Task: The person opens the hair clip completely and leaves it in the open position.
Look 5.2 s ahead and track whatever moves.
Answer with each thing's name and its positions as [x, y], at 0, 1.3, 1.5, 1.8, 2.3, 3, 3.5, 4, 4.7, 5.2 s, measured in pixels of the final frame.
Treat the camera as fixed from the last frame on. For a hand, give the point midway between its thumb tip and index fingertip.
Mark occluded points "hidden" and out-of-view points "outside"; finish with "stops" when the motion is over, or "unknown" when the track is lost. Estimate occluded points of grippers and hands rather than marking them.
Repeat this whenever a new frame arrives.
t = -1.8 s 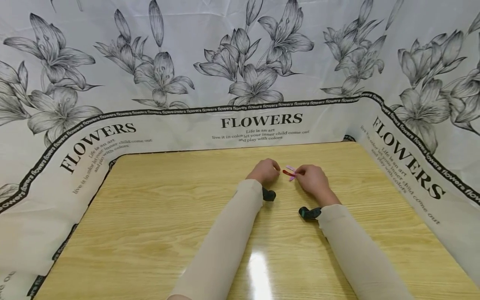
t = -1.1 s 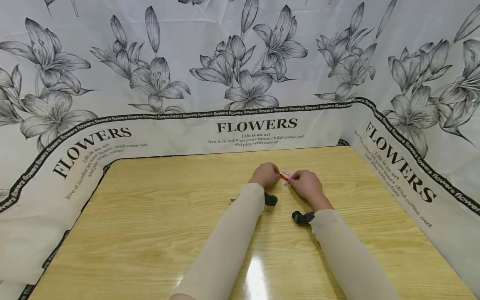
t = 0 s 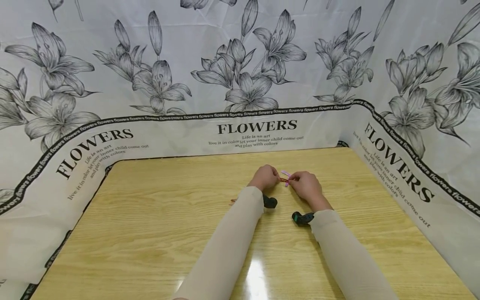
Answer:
reddish-brown hair clip: [284, 180] [277, 173] [276, 173] [272, 170] [261, 171] [251, 172] [245, 176] [241, 179] stops
left hand: [285, 180] [279, 173] [278, 172] [274, 169] [264, 169] [254, 172] [247, 176] [244, 178] [242, 182] [242, 183]
right hand: [296, 180] [290, 174] [289, 172] [284, 171] [273, 172] [264, 172] [258, 175] [254, 178] stops

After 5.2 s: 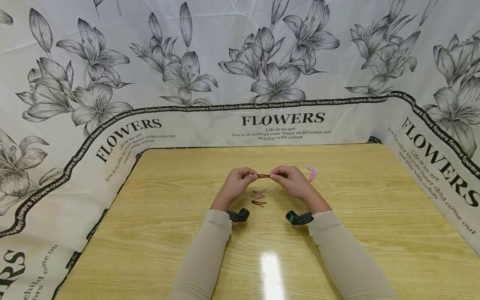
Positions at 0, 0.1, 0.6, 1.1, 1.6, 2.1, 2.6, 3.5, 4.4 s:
reddish-brown hair clip: [263, 176] [263, 176] [263, 177] [263, 178] [263, 179] [262, 178] [260, 179] [258, 181] [258, 184]

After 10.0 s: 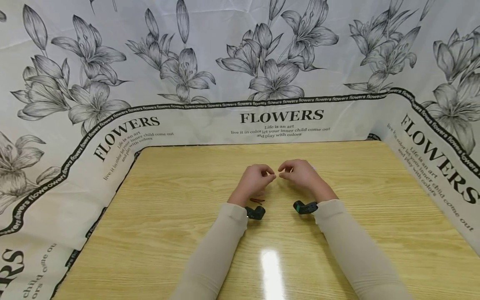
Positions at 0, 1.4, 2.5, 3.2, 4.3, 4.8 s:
left hand: [282, 175] [299, 177] [306, 177] [312, 179] stops
right hand: [286, 173] [308, 168] [316, 168] [320, 169] stops

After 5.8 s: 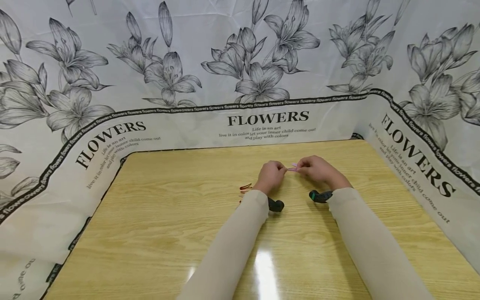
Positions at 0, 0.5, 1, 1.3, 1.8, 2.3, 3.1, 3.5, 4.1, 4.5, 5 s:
bright pink hair clip: [292, 169] [285, 165] [275, 163] [269, 163] [258, 165] [252, 171] [247, 176] [246, 177] stops
left hand: [292, 169] [285, 166] [276, 163] [270, 164] [260, 166] [253, 171] [248, 176] [247, 178] stops
right hand: [304, 170] [297, 166] [288, 164] [282, 164] [271, 167] [265, 171] [260, 176] stops

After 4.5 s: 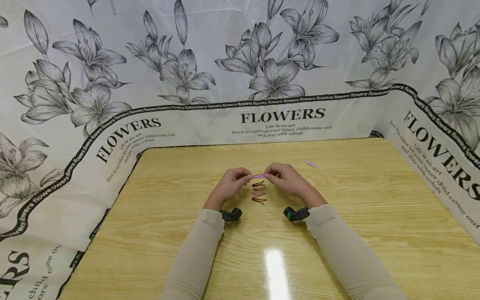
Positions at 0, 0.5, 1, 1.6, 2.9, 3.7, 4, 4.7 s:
bright pink hair clip: [259, 176] [259, 176] [258, 177] [258, 178] [266, 182] [271, 189] stops
left hand: [260, 176] [259, 177] [258, 177] [259, 178] [267, 185] [272, 193] [272, 194] [274, 196]
right hand: [272, 176] [272, 176] [271, 176] [271, 177] [277, 180] [281, 186] stops

